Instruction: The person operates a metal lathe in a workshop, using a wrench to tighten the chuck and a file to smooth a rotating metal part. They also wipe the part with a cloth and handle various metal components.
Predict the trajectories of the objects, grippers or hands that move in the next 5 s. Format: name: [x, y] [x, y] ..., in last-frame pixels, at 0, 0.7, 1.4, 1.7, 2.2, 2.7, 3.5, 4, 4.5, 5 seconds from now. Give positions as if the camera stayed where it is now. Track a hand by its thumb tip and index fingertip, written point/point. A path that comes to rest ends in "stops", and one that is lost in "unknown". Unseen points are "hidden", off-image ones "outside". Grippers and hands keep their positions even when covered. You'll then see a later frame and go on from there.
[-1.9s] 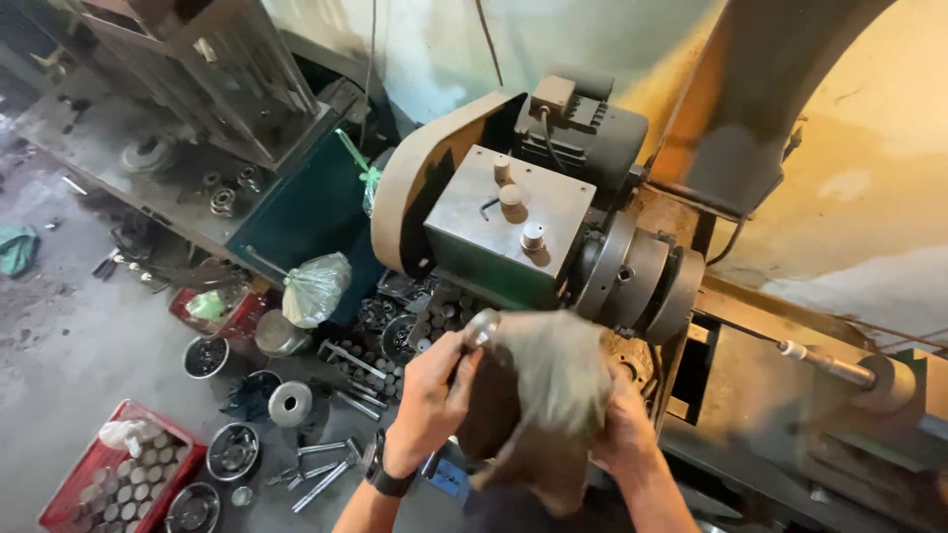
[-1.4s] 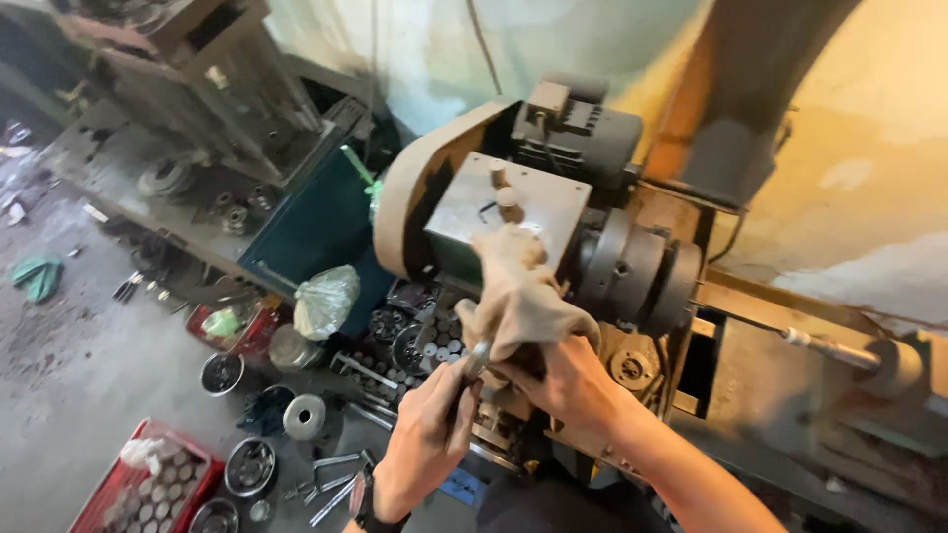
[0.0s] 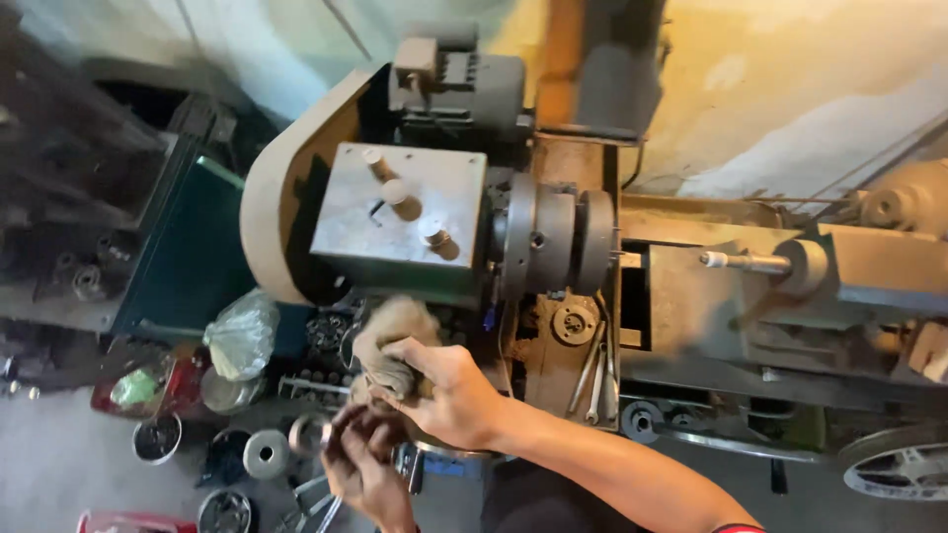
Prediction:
dirty beige cloth: [393, 348] [386, 340] [386, 340] [389, 339] [394, 352] [401, 349] [409, 343] [430, 353] stops
steel connecting rod: [318, 434] [373, 394] [429, 338] [394, 355] [415, 367] [437, 379] [445, 376] [374, 370] [411, 233] [552, 335]
shiny steel pin: [436, 235] [430, 234] [537, 354] [498, 362] [439, 350] [446, 357] [450, 342] [560, 413] [615, 352] [598, 345]
needle bearing ring: [440, 244] [440, 244] [440, 244] [440, 244] [440, 244] [440, 244] [440, 244] [440, 244] [409, 242] [568, 339]
left hand: [352, 431]/[352, 413] [386, 387]/[384, 382] [453, 347]/[425, 342] [405, 357]/[408, 357] [434, 371]/[423, 354] [422, 363]/[423, 352] [423, 345]/[427, 339] [397, 351]/[367, 352] [440, 241]/[418, 233] [580, 342]/[572, 321]
right hand: [380, 391]/[387, 352] [429, 257]/[419, 233] [547, 356]/[535, 345] [512, 359]/[502, 356] [446, 336]/[440, 348] [441, 373]/[432, 354] [458, 363]/[456, 341] [568, 420]/[541, 394] [628, 366]/[624, 341] [624, 349]/[616, 325]

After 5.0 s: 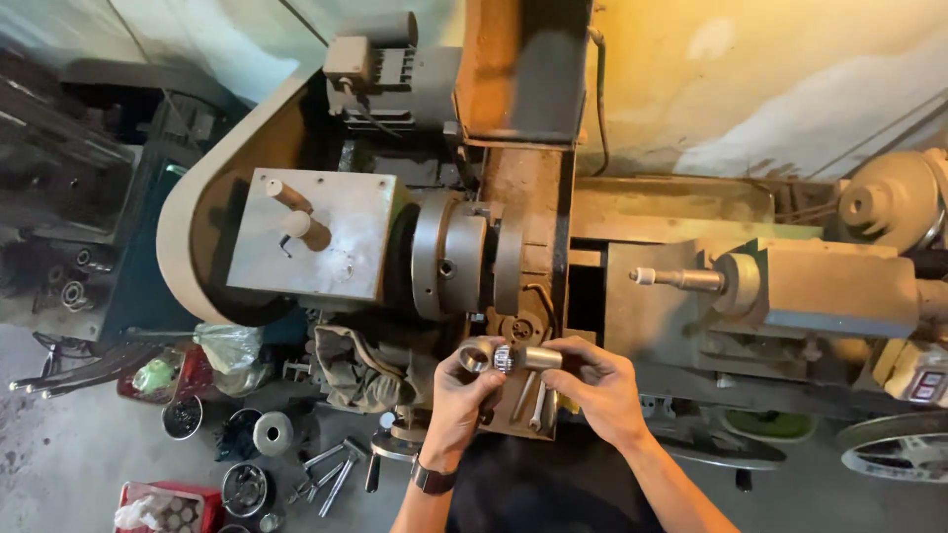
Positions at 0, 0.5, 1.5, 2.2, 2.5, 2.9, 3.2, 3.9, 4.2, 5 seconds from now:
steel connecting rod: [474, 361] [495, 363] [508, 366] [518, 370] [528, 371] [541, 372] [560, 387] [571, 397] [575, 388] [588, 390]
shiny steel pin: [542, 358] [544, 369] [541, 360] [544, 367] [545, 370] [561, 353] [579, 378] [580, 380] [581, 370] [600, 386]
needle bearing ring: [504, 357] [528, 367] [529, 359] [534, 365] [535, 368] hidden hidden hidden hidden hidden
left hand: [500, 371]/[500, 344] [531, 386]/[517, 352] [515, 367]/[516, 338] [527, 381]/[526, 349] [533, 388]/[533, 355] [544, 366]/[539, 348] [564, 398]/[561, 373] [577, 409]/[566, 379] [581, 408]/[568, 394] [564, 412]/[582, 370]
right hand: [553, 375]/[549, 347] [547, 388]/[544, 361] [545, 378]/[549, 347] [546, 384]/[548, 354] [546, 389]/[548, 359] [571, 359]/[571, 340] [606, 348]/[577, 360] [630, 363]/[592, 374] [630, 355]/[601, 375] [631, 371]/[607, 380]

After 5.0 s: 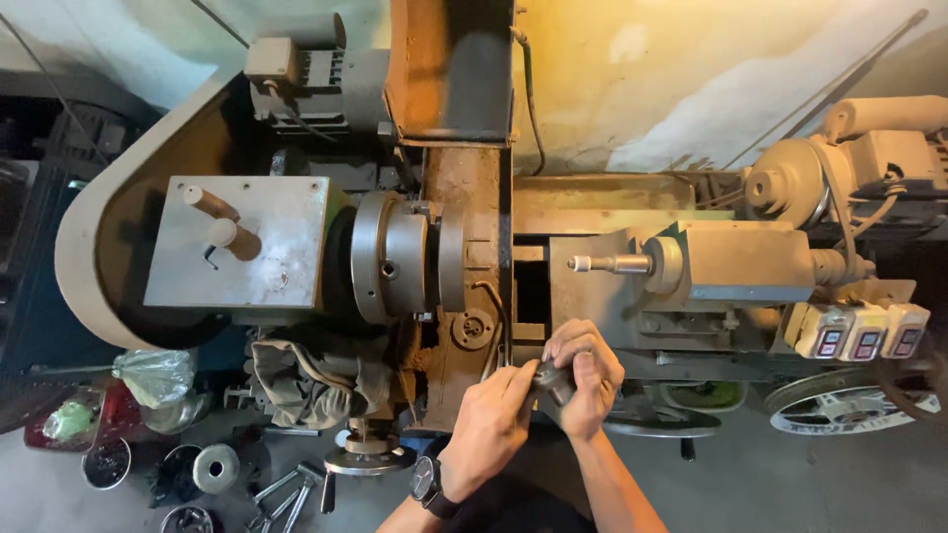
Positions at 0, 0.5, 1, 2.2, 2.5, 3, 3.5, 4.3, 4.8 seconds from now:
steel connecting rod: [544, 381] [540, 382] [532, 419] [560, 393] [567, 387] [568, 424] [565, 432] [558, 421] [548, 441]
shiny steel pin: [554, 375] [550, 377] [551, 432] [564, 390] [567, 381] [554, 382] [551, 385] [542, 377] [535, 394]
left hand: [524, 405]/[538, 361] [525, 407]/[533, 369] [504, 438]/[505, 422] [570, 439]/[555, 370] [525, 448]/[532, 359] [526, 431]/[525, 346] [512, 432]/[507, 351] [512, 442]/[515, 370] [497, 443]/[504, 357]
right hand: [580, 356]/[561, 368] [582, 350]/[563, 373] [543, 457]/[529, 394] [573, 379]/[574, 399] [597, 372]/[580, 386] [585, 374]/[574, 392] [578, 380]/[571, 391] [563, 372]/[571, 393] [558, 379]/[566, 402]

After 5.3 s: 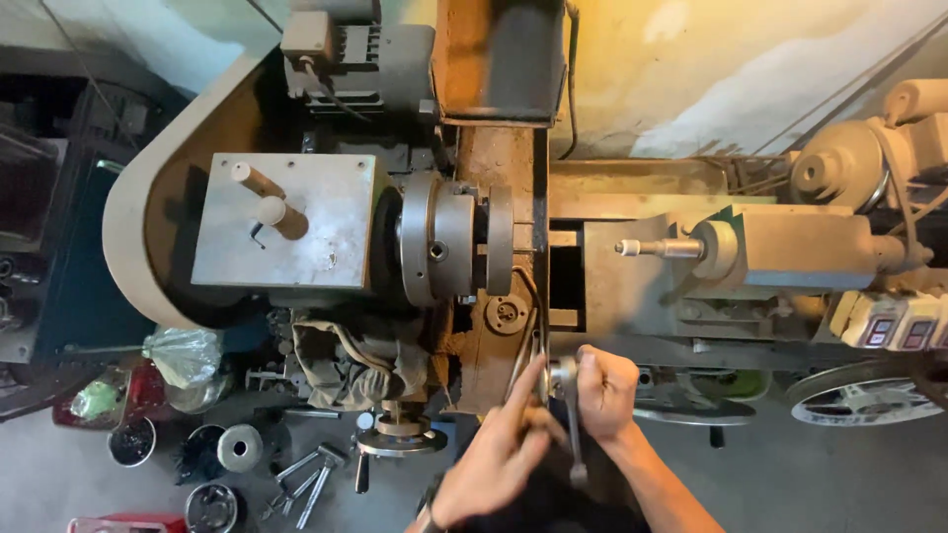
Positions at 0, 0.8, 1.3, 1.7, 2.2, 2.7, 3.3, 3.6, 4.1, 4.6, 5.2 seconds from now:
steel connecting rod: [572, 419] [458, 390] [408, 213] [420, 239] [417, 245] [420, 244] stops
shiny steel pin: [555, 378] [459, 382] [417, 205] [431, 237] [428, 242] [432, 243] stops
round metal clamp plate with holes: [507, 312] [507, 312] [506, 313] [546, 248] [527, 234] [525, 230] [505, 235] stops
small dark nut: hidden hidden hidden hidden [511, 303] [511, 303] [511, 303] [516, 289] [524, 265] [531, 243] [529, 241]
left hand: [528, 416]/[522, 333] [473, 404]/[482, 400] [428, 215]/[434, 202] [440, 229]/[442, 207] [440, 235]/[440, 216] [444, 233]/[443, 216] [446, 233]/[444, 219] stops
right hand: [586, 359]/[585, 375] [505, 339]/[522, 333] [494, 336]/[510, 289] [539, 261]/[552, 225] [531, 257]/[534, 212] [529, 252]/[528, 211] [509, 266]/[510, 211] [511, 305]/[513, 264] [508, 313]/[510, 301] [536, 260]/[534, 248] [528, 244]/[531, 259]

